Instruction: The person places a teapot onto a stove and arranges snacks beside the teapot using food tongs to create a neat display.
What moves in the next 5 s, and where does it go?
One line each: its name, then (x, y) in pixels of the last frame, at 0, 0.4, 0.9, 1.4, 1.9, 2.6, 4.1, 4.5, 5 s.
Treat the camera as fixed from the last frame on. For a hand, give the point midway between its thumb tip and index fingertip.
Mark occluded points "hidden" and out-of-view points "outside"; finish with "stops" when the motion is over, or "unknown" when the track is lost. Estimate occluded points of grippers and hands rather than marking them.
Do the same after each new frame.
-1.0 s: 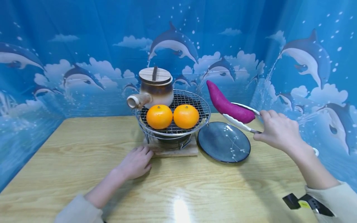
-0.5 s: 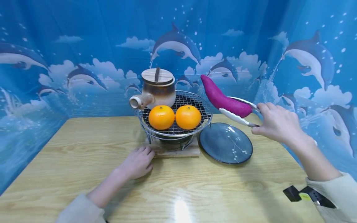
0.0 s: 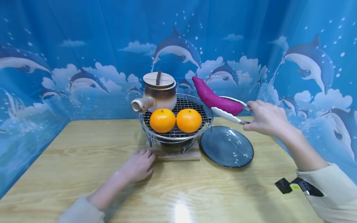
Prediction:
purple sweet potato: (214, 101) (209, 100) (204, 100) (199, 102) (197, 103) stops
metal food tongs with white tips: (247, 115) (241, 113) (236, 112) (231, 112) (228, 112) stops
right hand: (245, 116) (239, 114) (235, 112) (229, 112) (226, 112) stops

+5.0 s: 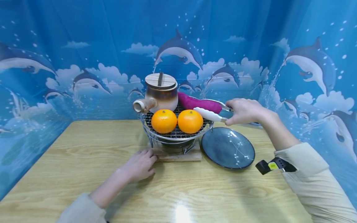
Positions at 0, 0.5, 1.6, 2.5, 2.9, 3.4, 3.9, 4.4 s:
metal food tongs with white tips: (227, 114) (234, 116) (270, 127) (273, 137) (270, 141) (268, 144) (266, 146) (266, 148)
right hand: (225, 114) (231, 115) (264, 124) (269, 135) (266, 145) (264, 148) stops

